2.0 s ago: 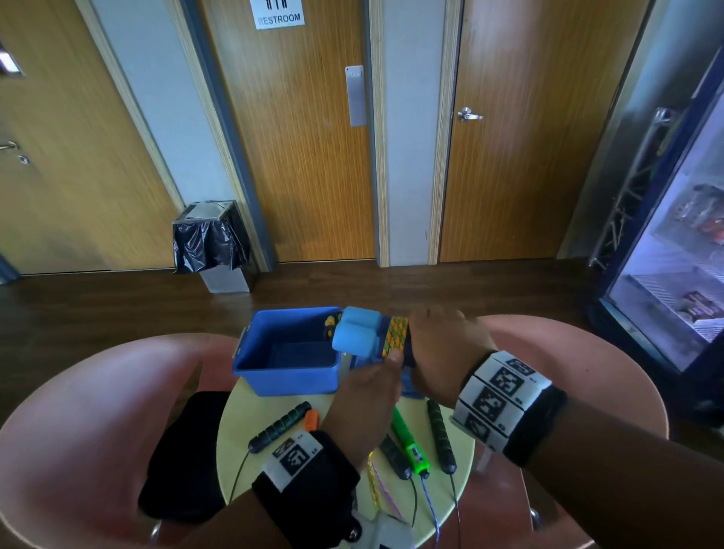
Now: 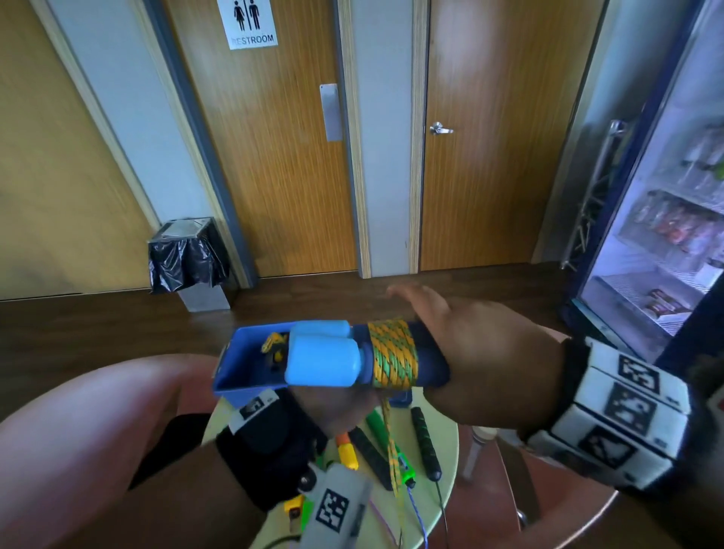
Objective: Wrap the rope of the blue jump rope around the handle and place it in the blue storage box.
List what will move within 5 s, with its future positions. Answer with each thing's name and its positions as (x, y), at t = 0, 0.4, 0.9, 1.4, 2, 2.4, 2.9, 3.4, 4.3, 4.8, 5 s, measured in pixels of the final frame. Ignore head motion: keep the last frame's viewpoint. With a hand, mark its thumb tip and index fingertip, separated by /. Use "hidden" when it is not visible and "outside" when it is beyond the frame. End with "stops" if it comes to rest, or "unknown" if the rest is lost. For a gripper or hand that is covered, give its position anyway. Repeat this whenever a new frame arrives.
blue jump rope with yellow-green cord: (385, 353) (366, 349) (367, 308) (345, 314) (357, 325) (361, 324) (372, 303) (405, 308) (388, 435) (227, 331) (152, 313)
left hand: (359, 343)/(390, 328) (372, 359)/(361, 353) (389, 334)/(365, 372) (335, 300)/(359, 315) (344, 306)/(368, 333) (348, 305)/(379, 338) (375, 331)/(396, 366) (395, 360)/(390, 387) (374, 372)/(375, 388) (257, 349)/(246, 368) (185, 342)/(188, 368)
right hand: (419, 377)/(382, 280) (394, 372)/(369, 286) (392, 336)/(387, 278) (380, 320)/(379, 332) (395, 330)/(380, 342) (395, 335)/(382, 351) (417, 308)/(408, 319) (435, 325)/(452, 317) (405, 397)/(424, 398) (236, 329)/(251, 325) (172, 312)/(194, 315)

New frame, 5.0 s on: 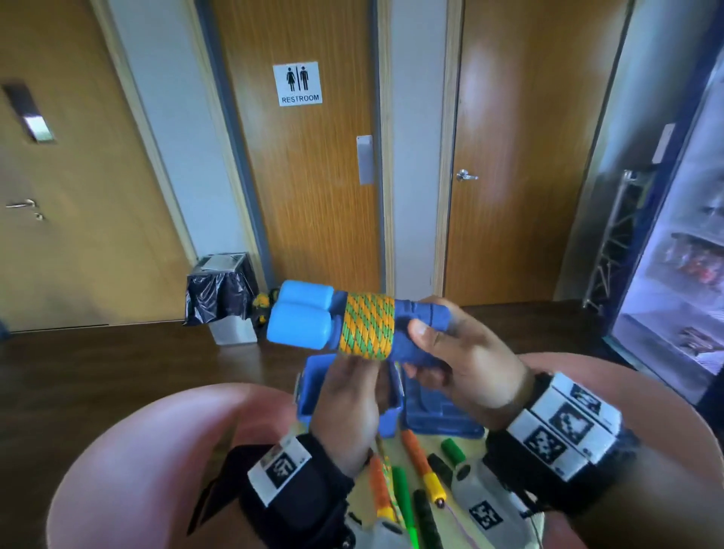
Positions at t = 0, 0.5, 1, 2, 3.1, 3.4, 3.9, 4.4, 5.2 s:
blue jump rope with yellow-green cord: (365, 326) (364, 321) (470, 391) (647, 424) (508, 324) (437, 320) (376, 377) (365, 405) (339, 323)
left hand: (379, 353)/(388, 375) (362, 374)/(372, 400) (465, 385)/(459, 382) (606, 355)/(601, 369) (525, 361)/(540, 394) (455, 356)/(468, 378) (374, 368)/(375, 356) (363, 360)/(363, 364) (371, 341)/(375, 348)
right hand: (410, 323)/(407, 328) (395, 324)/(403, 327) (479, 381)/(491, 372) (703, 391)/(640, 418) (541, 315)/(540, 326) (459, 319)/(474, 319) (383, 361)/(400, 356) (382, 372)/(391, 379) (364, 305)/(362, 322)

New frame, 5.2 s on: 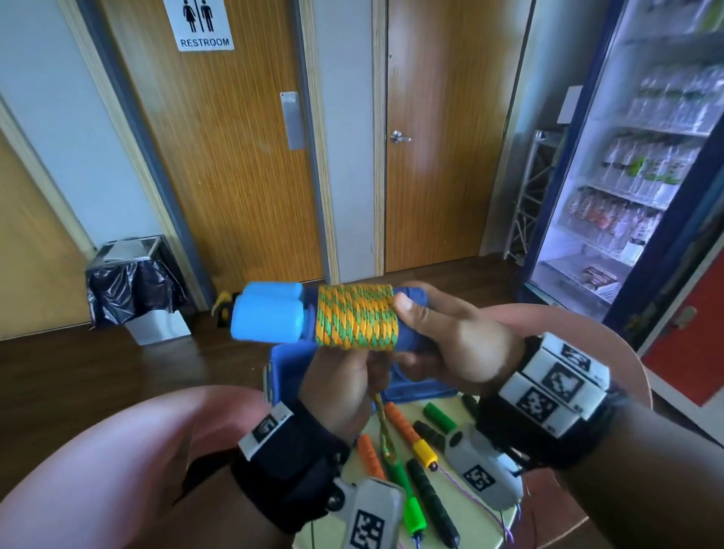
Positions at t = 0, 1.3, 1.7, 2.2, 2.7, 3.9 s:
blue jump rope with yellow-green cord: (351, 316) (318, 334) (356, 353) (358, 383) (373, 395) (350, 402)
left hand: (387, 330)/(396, 339) (353, 366)/(357, 364) (270, 341)/(302, 350) (302, 316)/(307, 367) (399, 428)/(384, 377) (374, 416)/(346, 393)
right hand: (390, 293)/(379, 312) (355, 315)/(364, 323) (383, 348)/(397, 334) (389, 374)/(388, 366) (379, 383)/(383, 363) (383, 402)/(377, 402)

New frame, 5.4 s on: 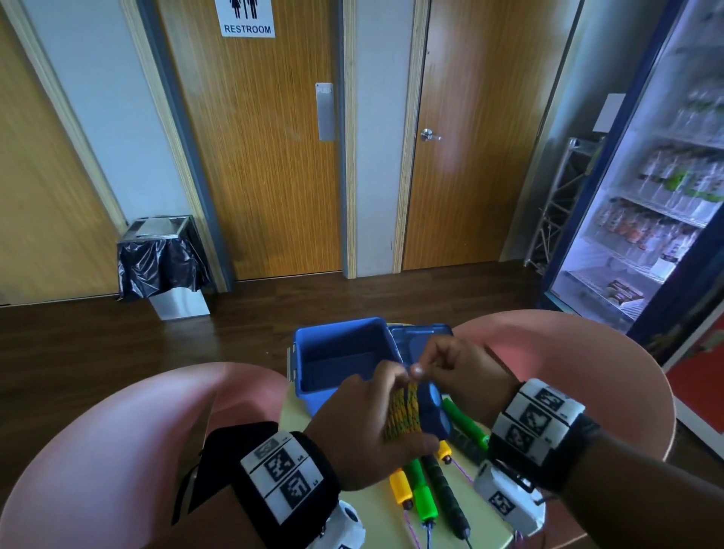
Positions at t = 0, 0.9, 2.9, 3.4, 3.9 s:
blue jump rope with yellow-green cord: (400, 411) (426, 435) hidden hidden hidden
left hand: (439, 439)/(412, 384) (438, 397)/(440, 356) unknown
right hand: (408, 371)/(423, 373) (427, 371)/(431, 379) unknown

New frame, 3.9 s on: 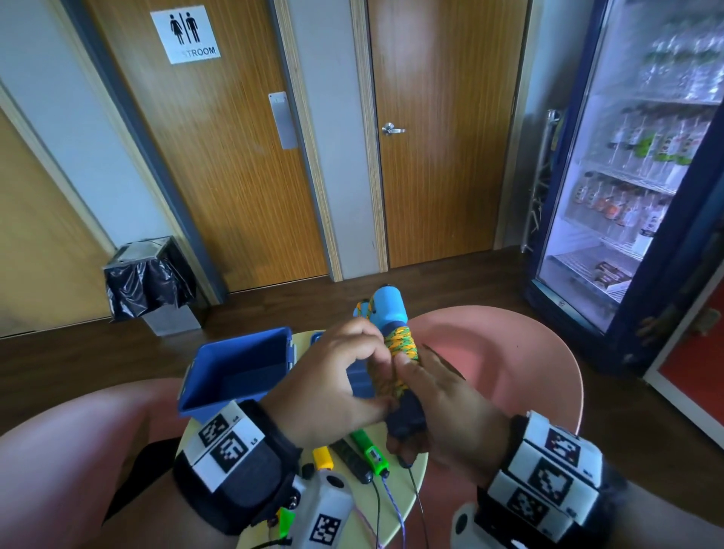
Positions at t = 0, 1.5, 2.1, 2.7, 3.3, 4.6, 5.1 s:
blue jump rope with yellow-green cord: hidden (394, 356) (403, 353) (413, 355) (403, 378) (392, 334) (381, 382)

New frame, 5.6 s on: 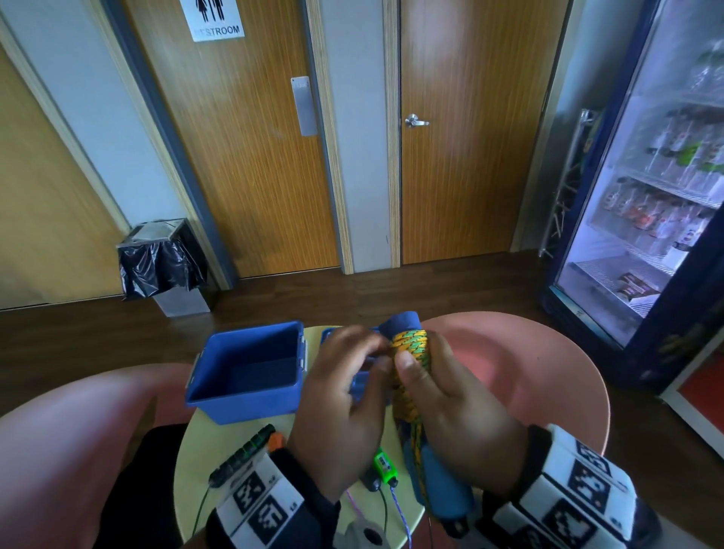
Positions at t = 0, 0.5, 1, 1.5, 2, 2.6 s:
blue jump rope with yellow-green cord: (407, 394) (410, 352) (401, 399) (400, 353) (376, 407) (230, 369)
left hand: (388, 354)/(392, 352) (397, 365)/(412, 357) (370, 359)/(387, 362) (376, 358)/(386, 324) (356, 367)/(363, 334) (225, 326)/(226, 343)
right hand: (398, 355)/(396, 360) (390, 357)/(398, 344) (398, 361)/(389, 371) (380, 357)/(388, 336) (369, 364)/(361, 380) (235, 404)/(241, 387)

